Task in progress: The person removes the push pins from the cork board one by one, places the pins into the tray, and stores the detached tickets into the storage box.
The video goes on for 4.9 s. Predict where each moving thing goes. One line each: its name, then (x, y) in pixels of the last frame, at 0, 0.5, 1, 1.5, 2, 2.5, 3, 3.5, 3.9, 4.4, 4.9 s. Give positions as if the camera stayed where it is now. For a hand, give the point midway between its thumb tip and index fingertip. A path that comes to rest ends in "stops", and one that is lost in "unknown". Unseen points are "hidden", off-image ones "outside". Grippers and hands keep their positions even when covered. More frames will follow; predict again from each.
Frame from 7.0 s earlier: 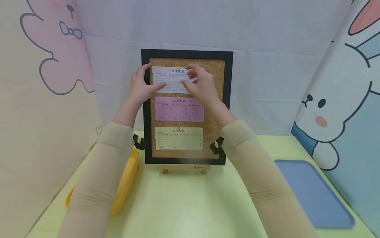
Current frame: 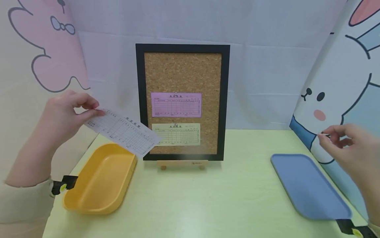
white paper ticket: (123, 132) (110, 146) (100, 154) (98, 166) (104, 173) (105, 181) (107, 183) (108, 184) stops
small push pin: (319, 134) (314, 149) (308, 157) (302, 164) (296, 172) (295, 179) (295, 182) stops
left hand: (98, 113) (94, 125) (93, 134) (95, 144) (103, 152) (110, 159) (115, 162) (117, 163) (118, 158) (120, 145) (124, 131)
right hand: (322, 135) (317, 151) (309, 158) (303, 164) (297, 173) (297, 180) (296, 183) (298, 183) (299, 176) (296, 161) (284, 149)

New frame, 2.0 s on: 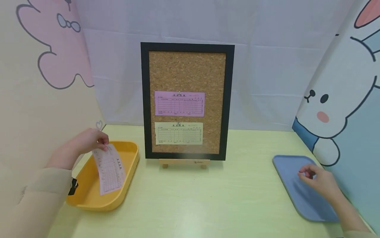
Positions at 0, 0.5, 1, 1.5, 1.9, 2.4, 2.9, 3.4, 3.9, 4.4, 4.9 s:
white paper ticket: (110, 169) (111, 177) (112, 179) (113, 180) (115, 180) (115, 180) (115, 180) (115, 180) (115, 180) hidden hidden
small push pin: (299, 173) (298, 180) (297, 183) stops
left hand: (106, 149) (113, 157) (118, 159) (119, 160) (120, 156) (123, 142) (128, 129) (136, 118) (147, 112) (154, 107) (155, 100)
right hand: (300, 175) (299, 182) (298, 184) (300, 184) (302, 178) (299, 162) (287, 150) (271, 138) (245, 128) (223, 118) (209, 109)

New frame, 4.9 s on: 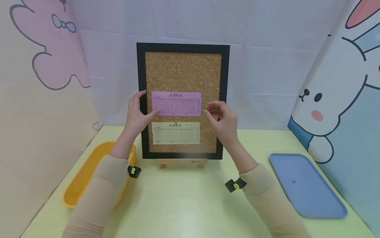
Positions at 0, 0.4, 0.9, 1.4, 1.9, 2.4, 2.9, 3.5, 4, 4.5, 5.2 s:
right hand: (206, 109) (193, 103) (181, 97) (179, 94) stops

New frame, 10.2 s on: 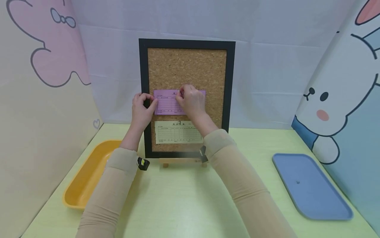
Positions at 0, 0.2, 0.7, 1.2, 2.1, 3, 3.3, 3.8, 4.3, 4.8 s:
pink paper ticket: (178, 103) (177, 103) (177, 103) (177, 103) (178, 103) (172, 101) (170, 98) (161, 102) (143, 108) (121, 122)
small push pin: (179, 92) (179, 92) (179, 92) (180, 91) (192, 91) (241, 88) (260, 93) (288, 101) (312, 110) (320, 122)
left hand: (155, 100) (154, 100) (155, 100) (154, 100) (152, 100) (145, 95) (141, 93) (131, 91) (113, 92) (97, 101)
right hand: (180, 92) (180, 92) (180, 91) (180, 91) (192, 90) (244, 88) (263, 94) (290, 101) (314, 110) (322, 124)

